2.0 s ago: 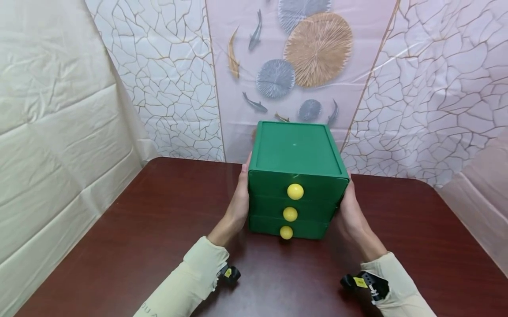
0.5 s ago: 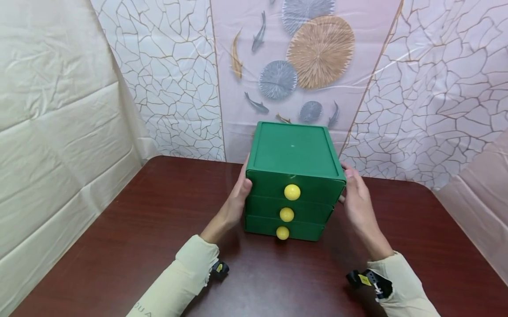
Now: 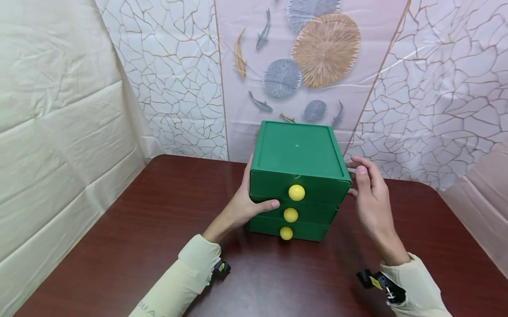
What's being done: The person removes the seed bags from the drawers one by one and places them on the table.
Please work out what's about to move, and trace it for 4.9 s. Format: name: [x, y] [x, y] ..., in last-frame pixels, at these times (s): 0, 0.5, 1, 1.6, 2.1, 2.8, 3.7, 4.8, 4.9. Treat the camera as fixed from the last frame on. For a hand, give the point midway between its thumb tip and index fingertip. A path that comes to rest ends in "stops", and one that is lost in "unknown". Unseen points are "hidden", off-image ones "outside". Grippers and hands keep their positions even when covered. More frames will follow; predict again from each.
green drawer with yellow knob: [298, 188] [298, 188] [298, 188] [298, 187] [298, 188] [298, 189] [299, 196] [301, 204] [300, 205]
right hand: [357, 162] [342, 167] [311, 187] [291, 193] [294, 196] [294, 200] [297, 213] [296, 226] [295, 226]

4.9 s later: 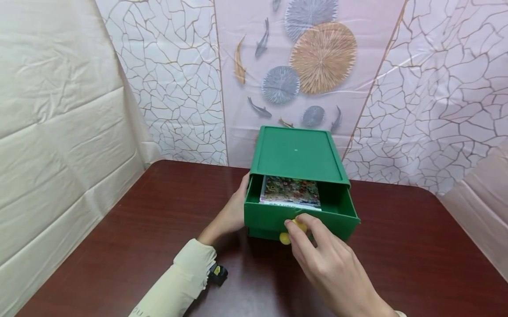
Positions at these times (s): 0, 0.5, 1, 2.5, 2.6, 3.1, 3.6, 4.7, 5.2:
green drawer with yellow knob: [299, 209] [300, 212] [301, 218] [301, 225] stops
seed bag with multicolored wildflower picture: [291, 191] [291, 191] [291, 191] [291, 191] [291, 191] [291, 191] [294, 203] [291, 209] [292, 209]
right hand: [294, 229] [294, 238] [294, 246] [321, 227] [323, 218] [320, 206] [311, 211] [319, 211] [326, 200]

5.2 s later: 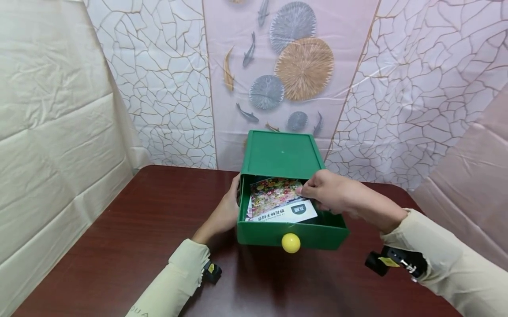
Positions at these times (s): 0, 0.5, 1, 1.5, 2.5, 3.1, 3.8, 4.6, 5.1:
seed bag with multicolored wildflower picture: [281, 197] [290, 192] [302, 200] [317, 213] [340, 203] [358, 190] [369, 183] [356, 211] [353, 221]
right hand: [310, 196] [314, 191] [322, 199] [335, 210] [351, 210] [369, 194] [378, 190] [366, 212] [361, 222]

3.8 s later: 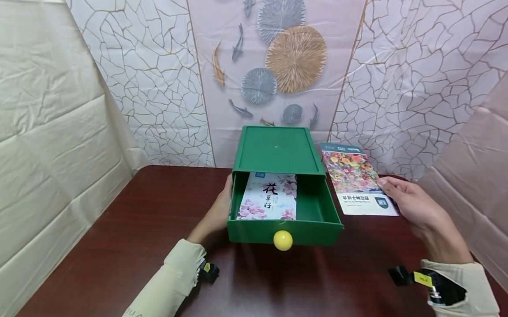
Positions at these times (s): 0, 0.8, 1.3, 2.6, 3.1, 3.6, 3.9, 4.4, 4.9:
seed bag with multicolored wildflower picture: [355, 176] [350, 205] [346, 215] [343, 222] [335, 226] stops
right hand: [376, 182] [366, 205] [362, 215] [365, 223] [363, 204] [355, 192] [354, 188] [317, 188] [306, 200]

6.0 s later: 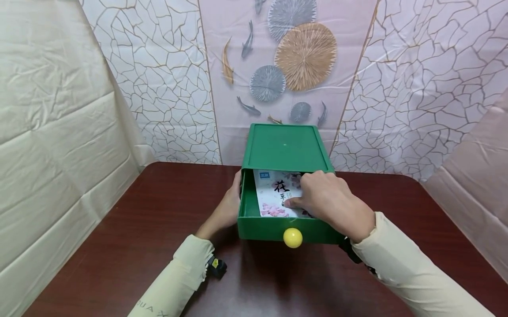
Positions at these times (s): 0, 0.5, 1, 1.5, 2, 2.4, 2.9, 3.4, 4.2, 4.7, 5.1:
white seed bag with pink blossoms: [283, 194] [284, 194] [284, 193] [286, 194] [294, 200] [306, 211] [330, 226] [335, 223] [349, 207] [359, 192] [365, 186]
right hand: [301, 205] [301, 204] [304, 198] [309, 194] [322, 193] [334, 203] [344, 210] [353, 205] [364, 191] [375, 182] [383, 177]

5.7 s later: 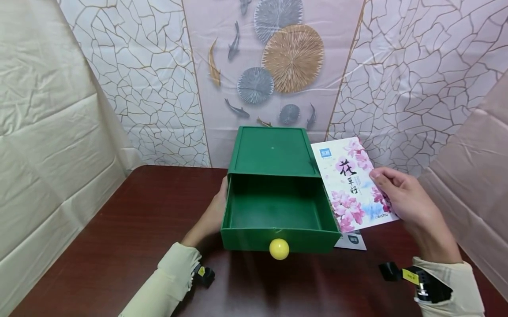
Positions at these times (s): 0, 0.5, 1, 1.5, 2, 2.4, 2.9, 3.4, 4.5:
white seed bag with pink blossoms: [354, 183] [350, 182] [348, 195] [344, 212] [342, 219] stops
right hand: [371, 175] [370, 179] [364, 193] [361, 209] [357, 218] [360, 221] [359, 222] [362, 220] [347, 198]

